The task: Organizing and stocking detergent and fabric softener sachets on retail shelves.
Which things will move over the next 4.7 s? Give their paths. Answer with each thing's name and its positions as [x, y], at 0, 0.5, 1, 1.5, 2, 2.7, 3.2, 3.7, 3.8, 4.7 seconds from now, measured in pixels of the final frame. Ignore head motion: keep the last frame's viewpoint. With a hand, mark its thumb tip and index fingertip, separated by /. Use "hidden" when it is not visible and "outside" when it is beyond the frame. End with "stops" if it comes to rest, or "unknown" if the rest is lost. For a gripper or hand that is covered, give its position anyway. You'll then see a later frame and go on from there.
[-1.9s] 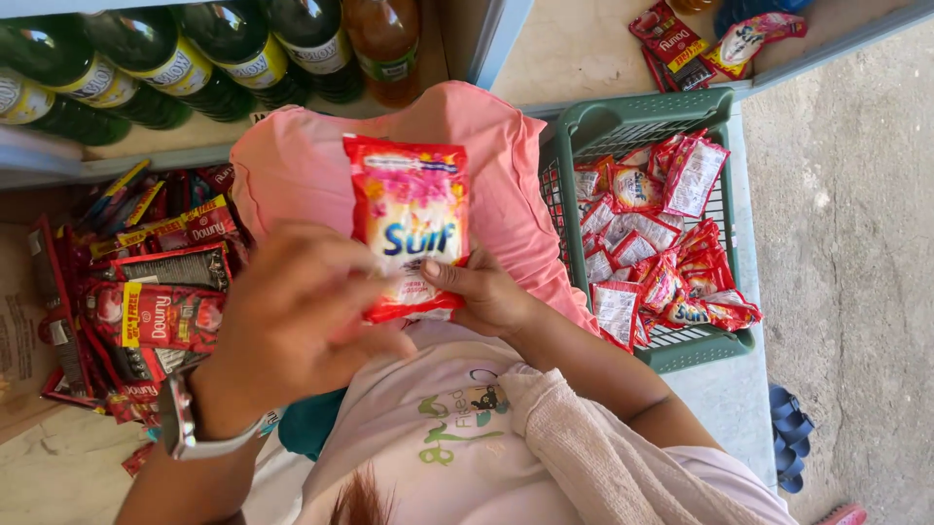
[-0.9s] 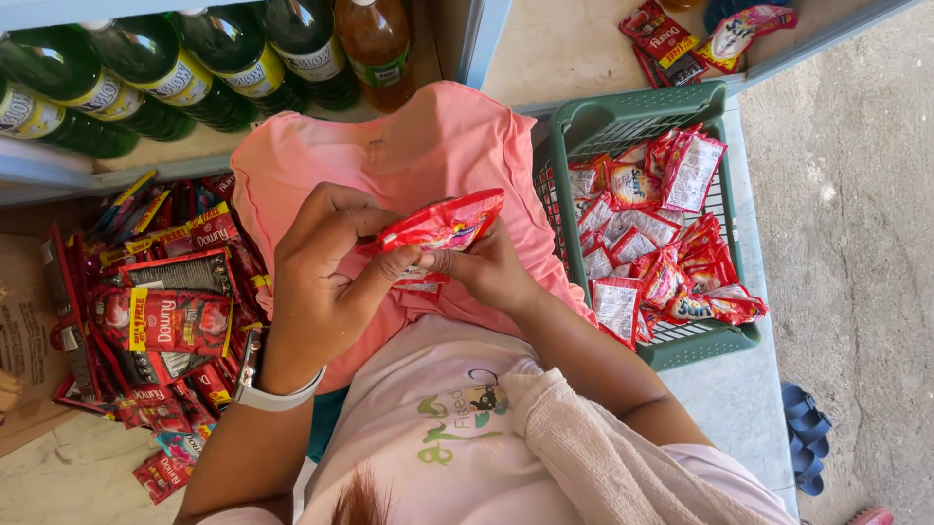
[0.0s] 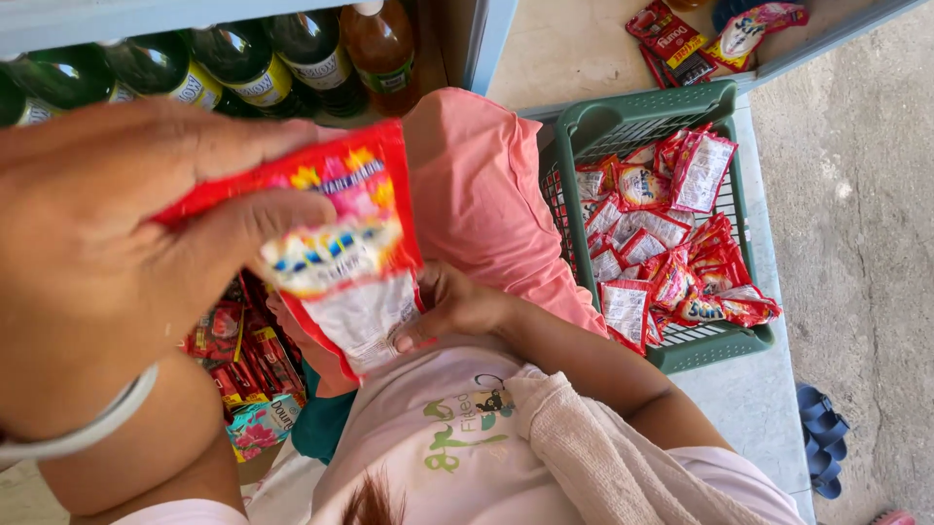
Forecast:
red Surf detergent sachet strip: [339, 262] [355, 257] [381, 236] [367, 229] [320, 184] outside outside outside outside hidden
left hand: [326, 192]/[296, 127] [335, 184]/[331, 143] [382, 320]/[397, 295] [355, 242]/[265, 168] [341, 227]/[263, 105] outside outside outside outside outside
right hand: [399, 346]/[372, 311] [392, 334]/[363, 295] [440, 246]/[385, 243] [393, 262]/[387, 195] [368, 231]/[327, 134] outside outside outside outside [456, 134]/[458, 56]

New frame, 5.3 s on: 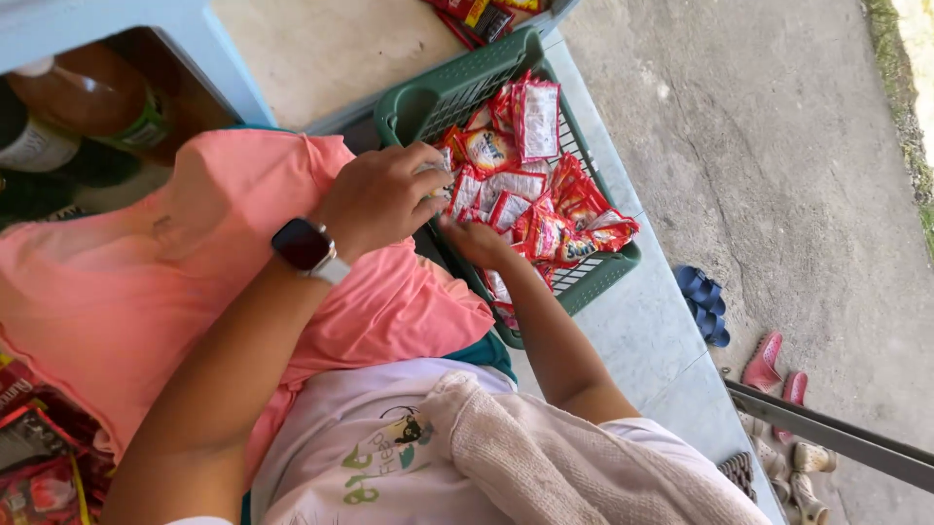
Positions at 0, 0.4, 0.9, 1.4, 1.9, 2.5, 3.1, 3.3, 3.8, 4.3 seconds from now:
red Surf detergent sachet strip: hidden hidden hidden [474, 122] [429, 266] [297, 355] outside outside outside outside
left hand: [442, 203]/[442, 182] [425, 204]/[418, 184] [426, 204]/[416, 186] [440, 176]/[432, 95] [394, 376]/[360, 320] [160, 329]/[28, 276] outside outside outside outside
right hand: [439, 223]/[451, 239] [457, 176]/[486, 159] [477, 176]/[472, 150] [530, 135]/[534, 121] [502, 206]/[502, 185] [274, 338]/[262, 331] outside outside outside outside

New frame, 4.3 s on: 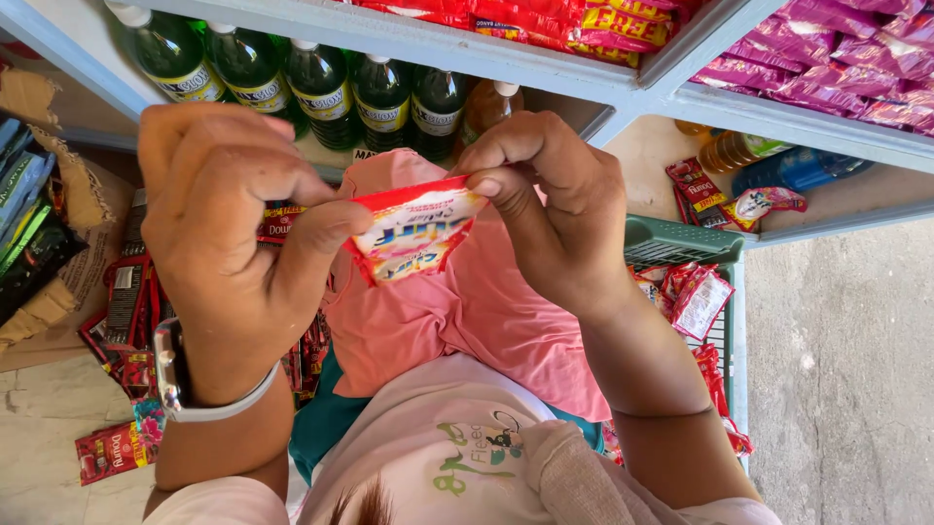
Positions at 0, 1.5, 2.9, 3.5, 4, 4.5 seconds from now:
red Surf detergent sachet strip: [416, 226] [460, 226] [406, 233] [343, 174] outside outside
left hand: [376, 207]/[307, 203] [431, 270]/[424, 214] [400, 264]/[398, 168] [376, 222]/[346, 182] outside outside
right hand: [477, 172]/[485, 170] [500, 207]/[448, 201] [423, 235]/[417, 197] [365, 167]/[314, 110] outside outside

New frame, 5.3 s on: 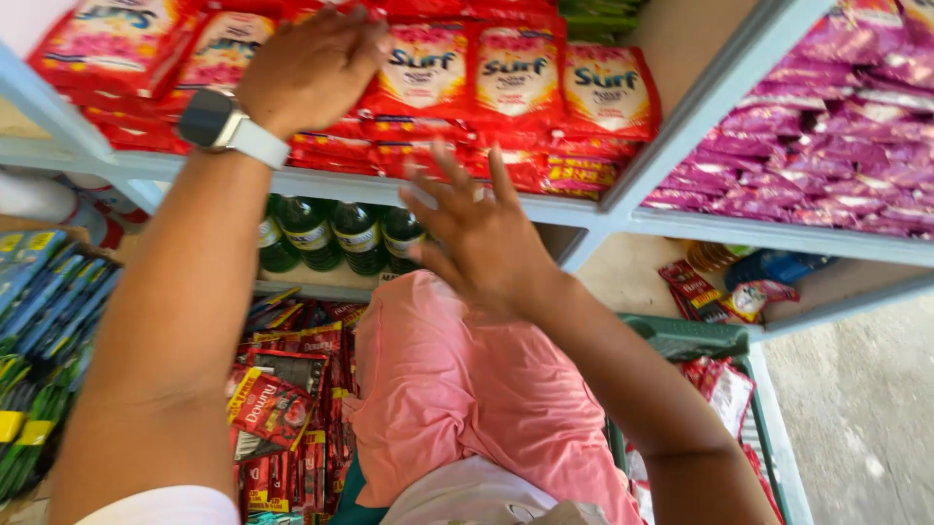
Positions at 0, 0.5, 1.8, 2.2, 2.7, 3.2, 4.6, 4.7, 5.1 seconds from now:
red Surf detergent sachet strip: hidden hidden [764, 369] [673, 318] [591, 340] [614, 360] [599, 356] [587, 353] [560, 367]
left hand: [381, 37]/[374, 34] [621, 354]/[644, 331] [750, 382]/[763, 351] [743, 340]/[755, 308] [637, 288]/[640, 271] [576, 399]/[612, 382] [616, 464]/[619, 412] [617, 466]/[621, 416] [592, 363]/[568, 335]
right hand: [422, 244]/[413, 180] [665, 392]/[672, 373] [785, 371]/[801, 369] [651, 393]/[659, 376] [587, 419]/[548, 390] [636, 375]/[610, 341] [624, 359]/[591, 328] [606, 367]/[577, 337] [610, 378]/[550, 351]

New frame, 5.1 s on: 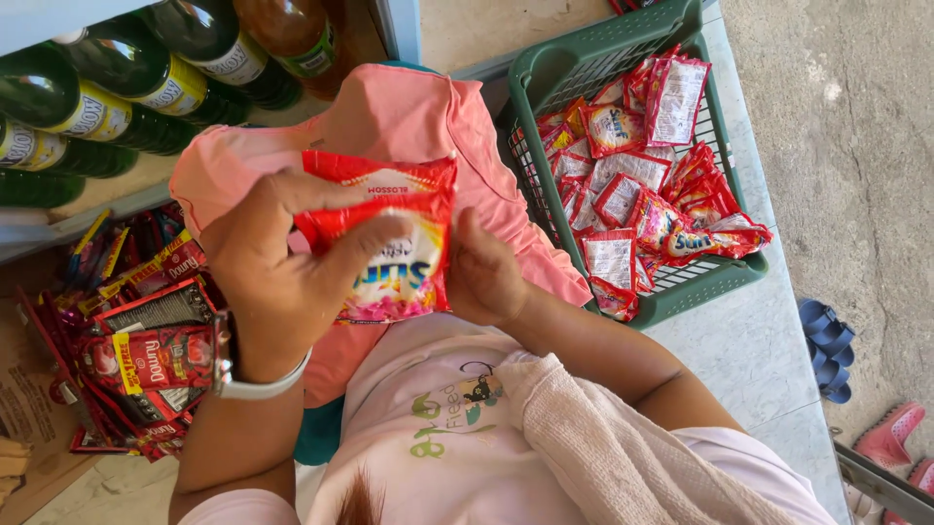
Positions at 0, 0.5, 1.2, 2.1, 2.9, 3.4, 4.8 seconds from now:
red Surf detergent sachet strip: [382, 236] [366, 226] [340, 242] [183, 256] outside outside hidden
left hand: [405, 226]/[349, 202] [311, 212]/[270, 145] [305, 225]/[300, 166] [167, 261]/[141, 187] outside outside [556, 139]/[559, 117]
right hand: [465, 217]/[386, 203] [394, 221]/[360, 222] [370, 304]/[348, 205] [216, 277]/[167, 184] unknown

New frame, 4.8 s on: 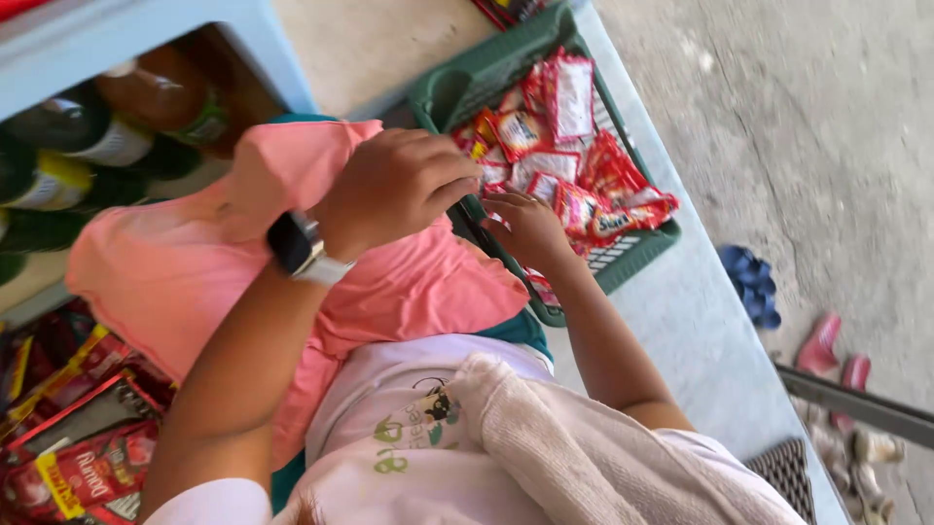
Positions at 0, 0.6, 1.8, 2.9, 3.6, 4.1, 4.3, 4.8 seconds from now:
red Surf detergent sachet strip: hidden hidden [574, 174] [317, 293] [312, 310] [267, 316] [219, 352] [281, 382]
left hand: [471, 191]/[470, 172] [483, 202]/[477, 194] [548, 182]/[563, 145] [316, 365]/[321, 333] [255, 291]/[280, 272] [294, 359]/[282, 319] [245, 391]/[203, 355] [220, 370]/[195, 347]
right hand: [489, 222]/[486, 200] [535, 180]/[534, 167] [561, 197]/[564, 133] [373, 267]/[314, 281] [333, 323]/[315, 320] [335, 368]/[309, 322] [336, 361]/[304, 319] [332, 388]/[290, 352]

